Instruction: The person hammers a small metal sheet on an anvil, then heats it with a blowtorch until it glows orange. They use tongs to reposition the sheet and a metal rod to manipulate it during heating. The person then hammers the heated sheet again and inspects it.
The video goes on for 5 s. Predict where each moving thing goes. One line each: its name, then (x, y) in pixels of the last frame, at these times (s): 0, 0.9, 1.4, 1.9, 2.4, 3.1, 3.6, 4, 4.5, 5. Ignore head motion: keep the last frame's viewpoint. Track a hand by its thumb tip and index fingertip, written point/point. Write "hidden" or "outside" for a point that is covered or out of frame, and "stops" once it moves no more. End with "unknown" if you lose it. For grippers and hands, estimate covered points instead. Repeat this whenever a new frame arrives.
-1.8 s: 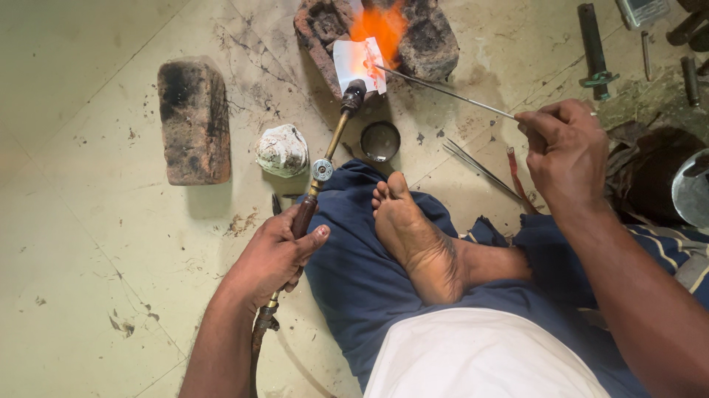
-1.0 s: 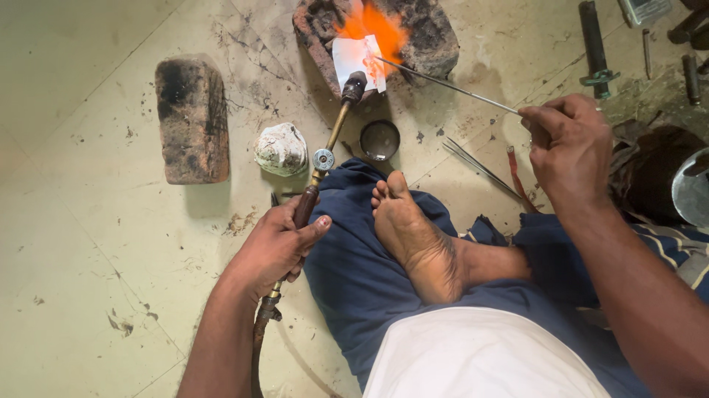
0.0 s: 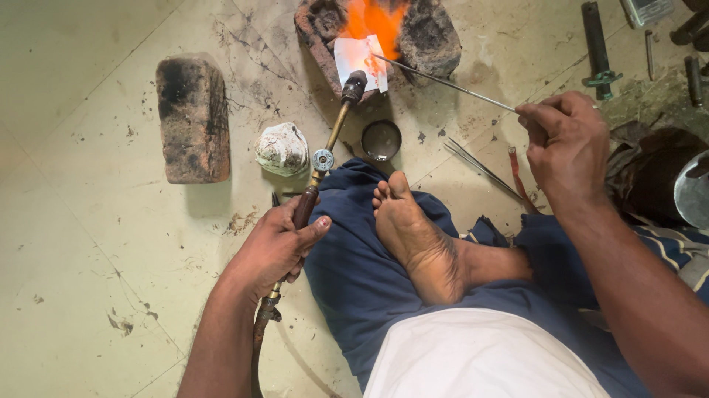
brass blowtorch: (321, 168) (317, 168) (318, 167) (317, 167) (319, 165) (314, 168) (301, 166) (281, 167) (312, 174) (318, 172)
thin metal rod with loop end: (465, 91) (464, 81) stops
left hand: (330, 219)/(322, 222) (330, 220)/(319, 225) (330, 219)/(318, 226) (329, 219)/(318, 225) (330, 219)/(323, 220) (327, 220)/(322, 216) (319, 217)/(313, 206) (303, 221)/(301, 210) (324, 227)/(320, 219) (329, 226)/(321, 223)
right hand: (529, 121)/(522, 112) (527, 112)/(520, 106) (522, 109)/(518, 104) (522, 110)/(516, 102) (524, 110)/(517, 101) (524, 108)/(516, 100) (524, 110)/(515, 98) (524, 109)/(518, 100) stops

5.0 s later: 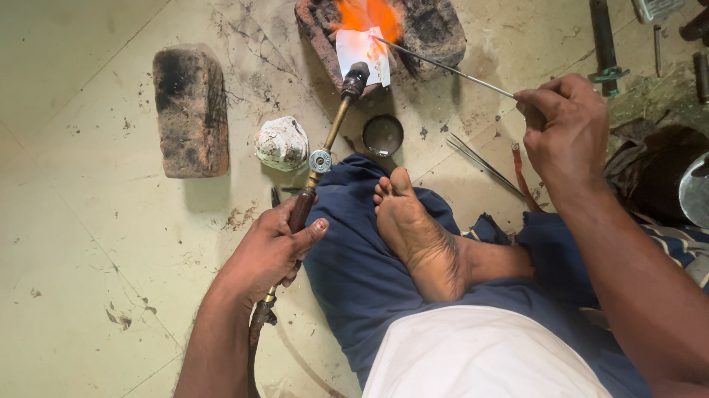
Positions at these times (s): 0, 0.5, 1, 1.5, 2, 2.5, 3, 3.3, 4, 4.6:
brass blowtorch: (318, 168) (317, 167) (318, 167) (320, 168) (285, 195) (324, 192) (327, 186) stops
thin metal rod with loop end: (465, 75) (464, 80) (465, 83) (466, 82) (482, 109) (477, 116) (474, 114) (474, 113) (474, 107) (473, 115)
left hand: (328, 223)/(320, 220) (327, 221)/(320, 217) (328, 221)/(323, 215) (329, 222)/(323, 219) (307, 245)/(298, 221) (330, 243)/(321, 225) (333, 237)/(325, 230) (335, 237)/(325, 239) (336, 236)/(324, 237) (334, 236)/(326, 232)
right hand: (526, 109)/(521, 99) (527, 114)/(520, 104) (529, 116)/(522, 105) (526, 113)/(522, 107) (543, 147)/(540, 138) (535, 153)/(530, 141) (535, 149)/(528, 137) (536, 149)/(530, 137) (534, 143)/(529, 133) (539, 151)/(531, 139)

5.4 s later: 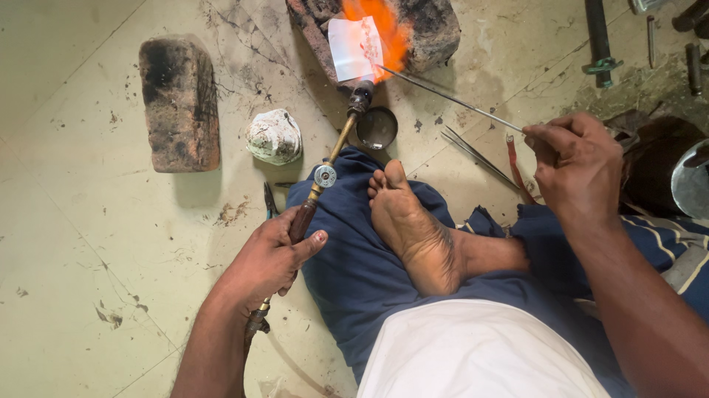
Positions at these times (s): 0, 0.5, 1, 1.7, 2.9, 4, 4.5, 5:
brass blowtorch: (321, 182) (322, 180) (319, 181) (319, 182) (317, 183) (287, 177) (308, 197) (434, 190)
thin metal rod with loop end: (470, 107) (469, 102) (469, 103) (468, 99) (471, 108) (503, 134) (489, 215) (489, 215)
left hand: (330, 232)/(320, 219) (328, 232)/(321, 222) (329, 230)/(320, 219) (329, 232)/(320, 216) (327, 232)/(319, 216) (309, 228)/(300, 202) (329, 239)/(310, 202) (421, 240)/(388, 194)
right hand: (537, 144)/(531, 132) (534, 139)/(528, 128) (535, 137)/(530, 128) (535, 133)/(530, 123) (536, 143)/(532, 133) (559, 191)/(557, 176) (494, 242)/(505, 200) (441, 213)/(477, 171)

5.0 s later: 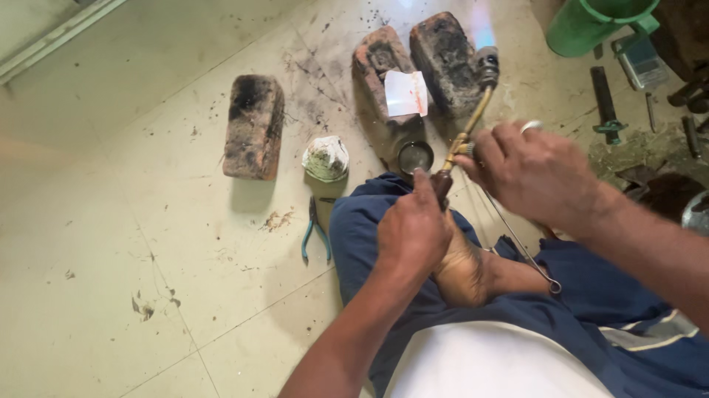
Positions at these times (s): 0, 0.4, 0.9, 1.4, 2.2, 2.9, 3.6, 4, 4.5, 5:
brass blowtorch: (456, 153) (409, 158) (217, 173) (230, 167) stops
thin metal rod with loop end: (505, 223) (490, 204) (475, 185) (529, 98) (548, 88) stops
small silver metal sheet: (405, 94) (405, 94) (405, 94) (405, 94) (405, 94) (404, 80) outside outside outside outside
long steel tweezers: (496, 187) (496, 187) (496, 187) (496, 187) (438, 129) (429, 113) outside outside outside outside
left hand: (440, 210)/(415, 172) (392, 209)/(374, 172) (241, 200)/(223, 210) (226, 202)/(196, 200) (367, 191)/(354, 178) (371, 194)/(360, 182) (364, 199)/(356, 185) stops
right hand: (461, 167)/(489, 139) (407, 146)/(425, 160) (495, 228)/(507, 222) (538, 148)/(554, 135) (445, 133)/(442, 132) (433, 118)/(433, 116) outside outside outside outside

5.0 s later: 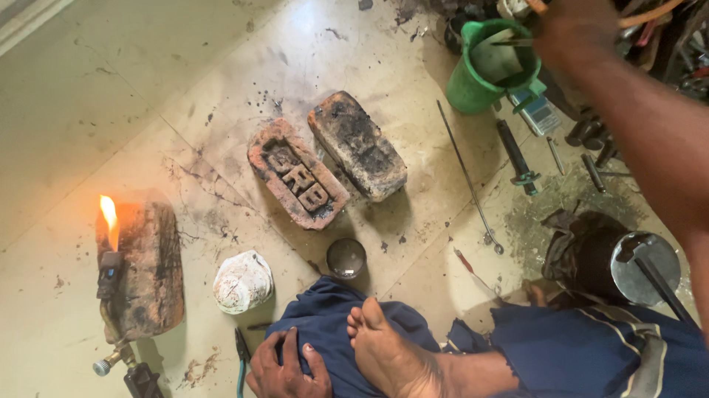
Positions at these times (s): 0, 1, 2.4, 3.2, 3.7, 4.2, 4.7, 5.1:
small silver metal sheet: (496, 57) (392, 174) (431, 146) (496, 68) (490, 67) (522, 101) (417, 233) (413, 232)
long steel tweezers: (523, 42) (447, 199) (469, 164) hidden hidden (555, 112) (440, 260) (472, 230)
right hand: (527, 47)/(549, 26) (466, 219)/(463, 210) (488, 176)/(485, 169) (523, 66)/(546, 42) (525, 56)/(537, 44) (582, 133)/(582, 121) (453, 278)/(451, 269) (479, 257)/(481, 233)

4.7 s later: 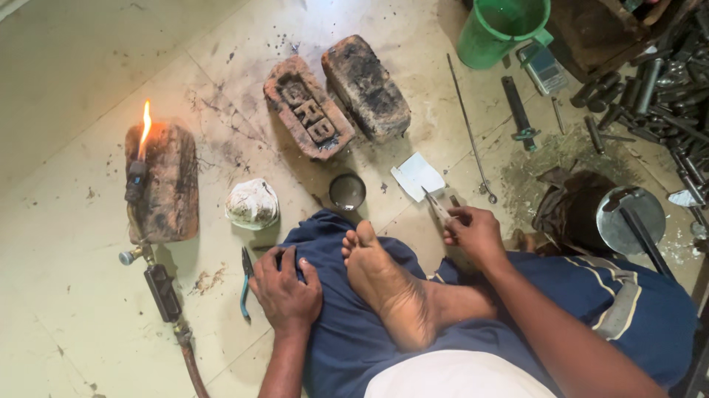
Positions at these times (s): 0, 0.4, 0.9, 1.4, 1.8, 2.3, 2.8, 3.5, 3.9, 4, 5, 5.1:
small silver metal sheet: (418, 177) (415, 176) (415, 178) (597, 70) outside outside (616, 312) (592, 192) (591, 195) (602, 191) (571, 179) (571, 179)
long steel tweezers: (439, 209) (471, 181) (487, 130) stops
small black-handled hammer: (645, 239) (645, 239) (645, 239) (645, 239) (645, 239) (645, 239) (645, 239) (638, 218) (700, 227) outside (638, 265) (638, 265)
left hand: (304, 262)/(291, 248) (303, 261)/(291, 248) (304, 262)/(292, 250) (305, 259)/(294, 248) (334, 266)/(318, 249) (551, 373)/(524, 345) (568, 329)/(571, 280) (578, 196)/(569, 198) (571, 198)/(563, 203) (573, 196)/(574, 198) (541, 180)/(533, 186) (536, 180)/(527, 186)
right hand: (449, 221)/(448, 214) (474, 200)/(478, 179) (421, 190)/(443, 174) (550, 148)/(551, 146) (565, 241)/(566, 236) outside (634, 315)/(647, 304) (669, 245)/(679, 223) outside outside outside outside

